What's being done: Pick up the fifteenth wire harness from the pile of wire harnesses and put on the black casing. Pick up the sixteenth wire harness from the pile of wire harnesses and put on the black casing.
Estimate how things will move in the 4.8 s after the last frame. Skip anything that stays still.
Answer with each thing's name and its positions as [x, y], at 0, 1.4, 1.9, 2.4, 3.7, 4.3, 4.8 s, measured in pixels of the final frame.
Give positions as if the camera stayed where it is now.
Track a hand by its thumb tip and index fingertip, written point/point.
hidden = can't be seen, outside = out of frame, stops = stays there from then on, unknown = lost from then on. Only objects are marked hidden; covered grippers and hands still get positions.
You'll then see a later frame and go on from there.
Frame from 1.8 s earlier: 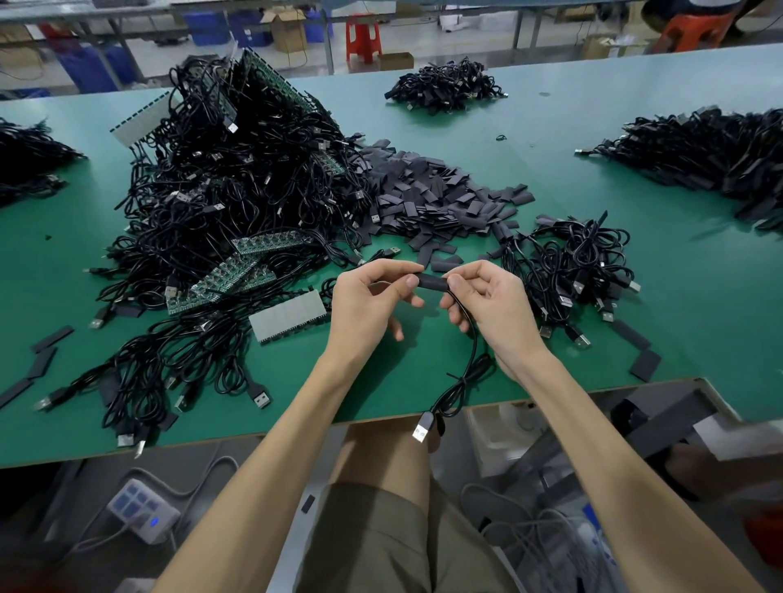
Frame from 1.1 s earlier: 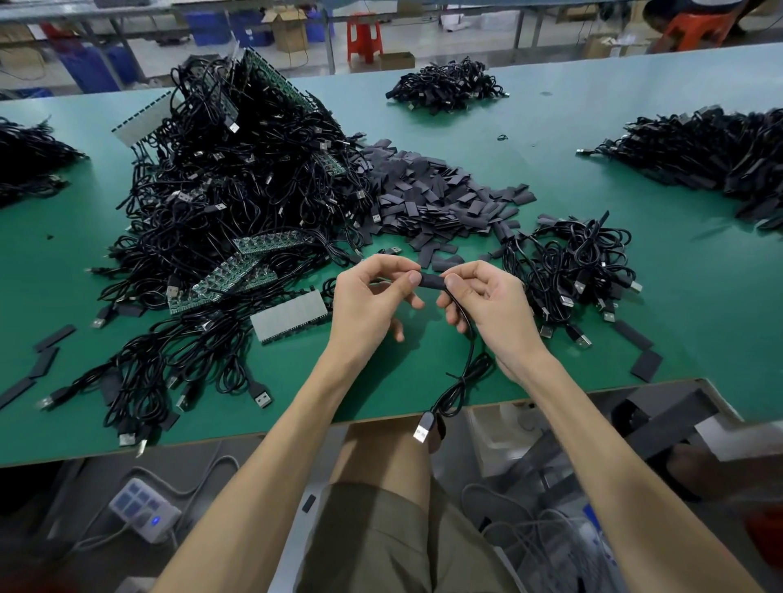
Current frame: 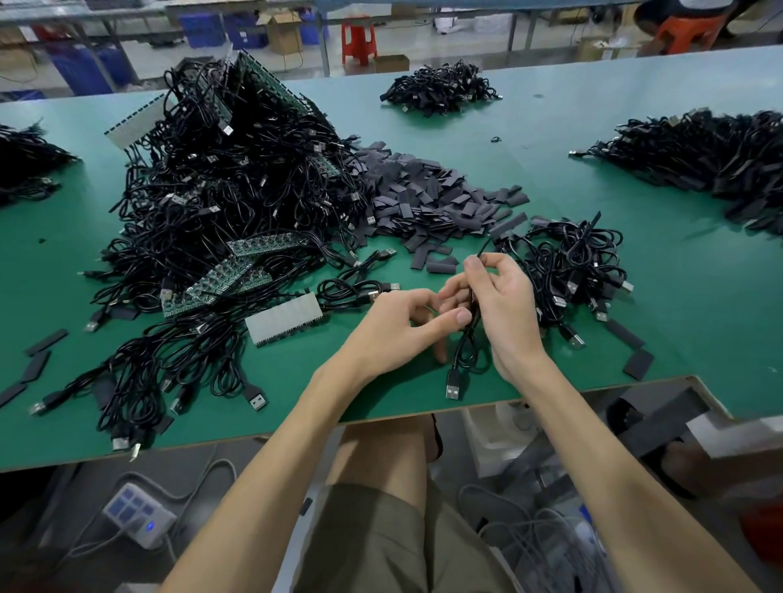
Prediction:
black USB wire harness: [466, 345] [516, 255] hidden hidden hidden hidden hidden
flat black casing: [483, 247] [501, 226] hidden hidden hidden hidden hidden
white circuit board strip with cables: [284, 318] [284, 318] [292, 314] [300, 310] [390, 312] [352, 313] [289, 323]
black USB wire harness: [349, 290] [349, 290] [349, 290] [349, 287] [407, 273] [397, 278] [400, 272]
left hand: [466, 311]/[447, 330] [476, 242]/[483, 229] [337, 294]/[324, 273] [316, 325]/[297, 289] [412, 299]/[401, 305] [354, 296]/[345, 294] [334, 330]/[362, 292]
right hand: [471, 256]/[468, 266] [430, 294]/[425, 295] [432, 290]/[429, 288] [430, 295]/[429, 290] [422, 310]/[428, 308] [465, 267]/[472, 268] [491, 258]/[494, 256]

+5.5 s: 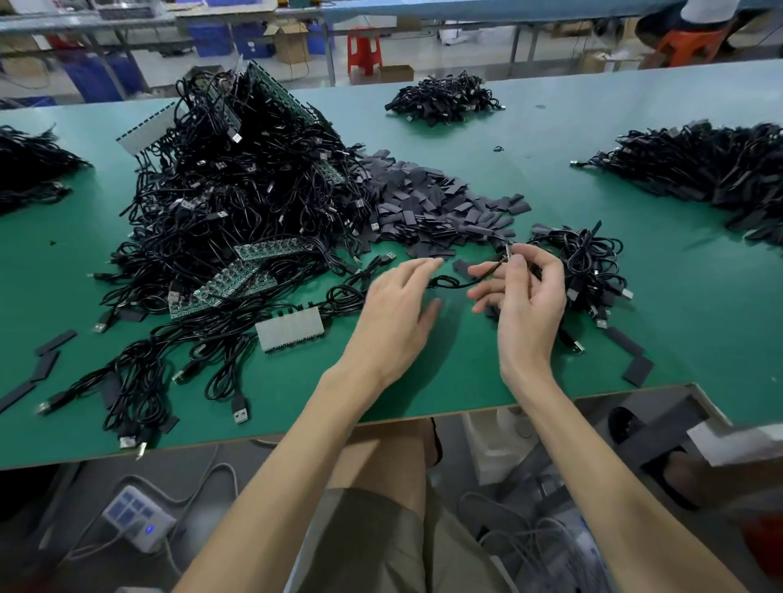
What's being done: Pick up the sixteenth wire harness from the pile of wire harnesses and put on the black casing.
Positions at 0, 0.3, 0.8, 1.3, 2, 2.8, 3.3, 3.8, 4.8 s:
black USB wire harness: [443, 281] [477, 287] [451, 307] [475, 303] [460, 349] [455, 355] [452, 372] [455, 372] [478, 374]
flat black casing: hidden hidden hidden hidden hidden [453, 288] [415, 300] [411, 303] [410, 289]
left hand: [437, 299]/[435, 258] [463, 295]/[462, 299] [480, 286]/[483, 274] [477, 274]/[490, 262] [441, 283]/[465, 259] [453, 271]/[453, 282] [405, 290]/[411, 297] [428, 314]/[430, 294] [407, 298]/[412, 281]
right hand: [518, 259]/[513, 252] [516, 250]/[496, 266] [518, 248]/[501, 279] [507, 250]/[481, 274] [514, 258]/[494, 277] [474, 267]/[474, 267] [434, 296]/[424, 288] [435, 297]/[426, 285] [444, 287]/[447, 299]

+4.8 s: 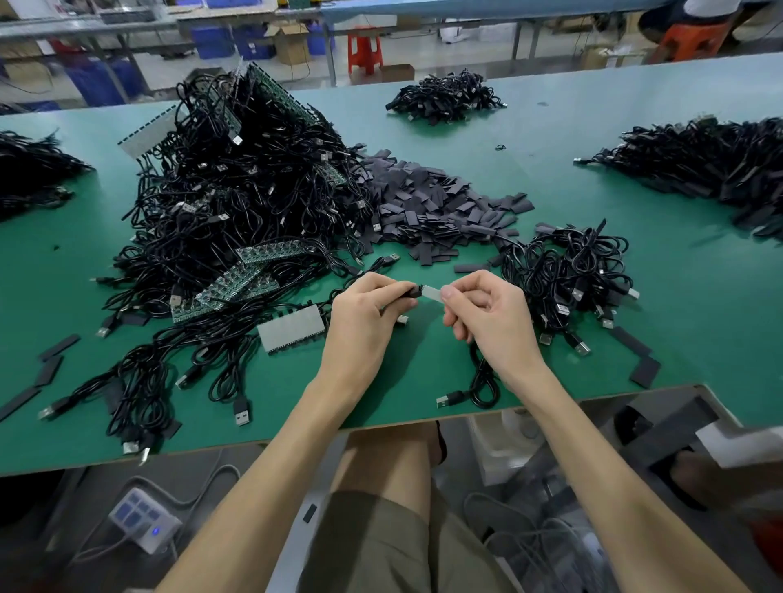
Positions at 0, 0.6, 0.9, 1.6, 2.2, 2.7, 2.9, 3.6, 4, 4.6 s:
flat black casing: [412, 291] [410, 298] [416, 306] [423, 309] [418, 302] [420, 304] [423, 306] [417, 299] stops
left hand: [409, 300]/[414, 283] [399, 302]/[412, 289] [405, 309]/[422, 298] [406, 311]/[424, 301] [407, 309]/[417, 292] [404, 313]/[421, 293] [404, 308]/[423, 297] [414, 306]/[413, 287] [416, 308]/[414, 293] [399, 294]/[405, 289]
right hand: [446, 289]/[449, 300] [439, 298]/[445, 309] [442, 296]/[445, 306] [435, 299]/[440, 309] [438, 298]/[439, 308] [433, 300]/[437, 313] [434, 302]/[435, 317] [437, 296]/[439, 312] stops

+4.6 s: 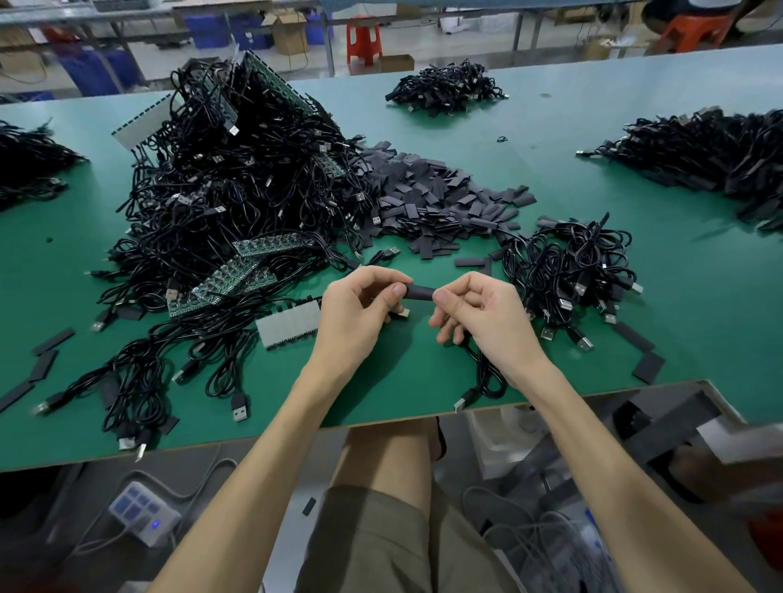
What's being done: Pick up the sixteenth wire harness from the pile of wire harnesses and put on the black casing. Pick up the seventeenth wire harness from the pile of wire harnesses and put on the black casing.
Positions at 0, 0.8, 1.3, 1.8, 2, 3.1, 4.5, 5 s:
white circuit board strip with cables: [289, 324] [289, 324] [289, 324] [289, 324] [289, 324] [402, 319] [396, 323] [369, 315]
black USB wire harness: [488, 373] [443, 327] [493, 278] [521, 252] hidden hidden hidden hidden
flat black casing: [418, 292] [472, 246] [511, 232] [496, 229] hidden hidden hidden hidden
left hand: [399, 288]/[405, 284] [466, 332]/[447, 312] [513, 237]/[505, 262] [457, 237]/[479, 224] [433, 253]/[446, 240] [416, 306]/[416, 296] [413, 311]/[405, 313] [376, 302]/[375, 302]
right hand: [437, 294]/[439, 303] [478, 263]/[473, 274] [450, 293]/[449, 289] [443, 287]/[441, 292] [443, 290]/[440, 290] [416, 317]/[418, 305] [418, 320]/[427, 320] [430, 292]/[440, 294]

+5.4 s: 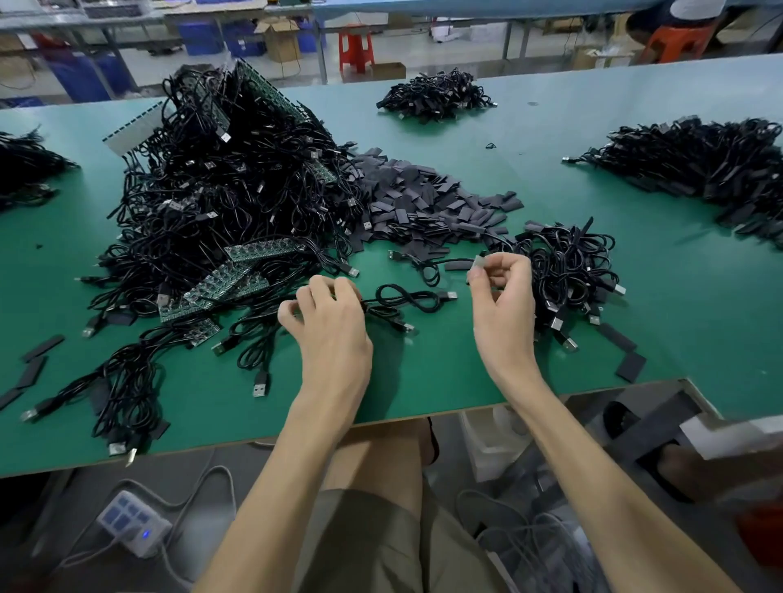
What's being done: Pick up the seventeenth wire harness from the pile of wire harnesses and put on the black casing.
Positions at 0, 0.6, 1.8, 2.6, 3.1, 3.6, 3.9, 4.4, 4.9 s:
white circuit board strip with cables: [322, 340] [259, 378] stops
black USB wire harness: [426, 267] [431, 269] [447, 286] [426, 329] [437, 334] [424, 341] [424, 341] [420, 340] [430, 336]
flat black casing: hidden hidden hidden hidden [415, 276] [430, 291] [433, 288] [423, 276] [427, 282]
left hand: [338, 324]/[345, 294] [419, 307]/[408, 283] [452, 282]/[456, 274] [416, 255]/[433, 234] [413, 236]/[413, 244] [431, 288]/[430, 287] [434, 296]/[441, 286] [415, 281]/[424, 270] [416, 284]/[426, 276]
right hand: [476, 266]/[481, 264] [486, 266]/[487, 265] [486, 257]/[470, 300] [481, 264]/[467, 271] [482, 265]/[464, 265] [451, 278]/[444, 283] [450, 282]/[435, 286] [445, 290]/[438, 261] [458, 287]/[456, 288]

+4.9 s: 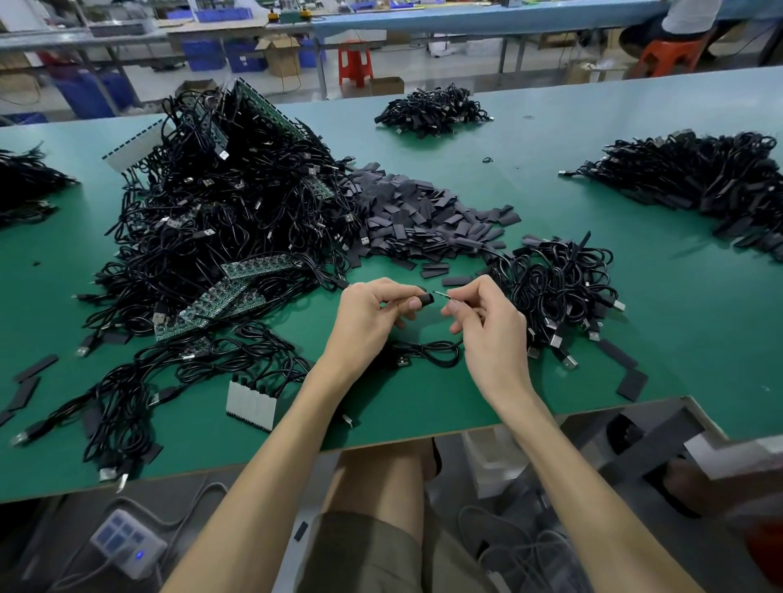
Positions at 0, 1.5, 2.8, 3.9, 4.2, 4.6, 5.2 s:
left hand: [413, 301]/[424, 293] [397, 307]/[420, 297] [420, 303]/[429, 297] [408, 308]/[422, 302] [415, 307]/[424, 300] stops
right hand: [456, 304]/[454, 305] [445, 310]/[442, 312] [446, 307]/[445, 314] [443, 311]/[441, 312] [440, 312]/[437, 315] [439, 306]/[435, 312] [442, 304]/[440, 309]

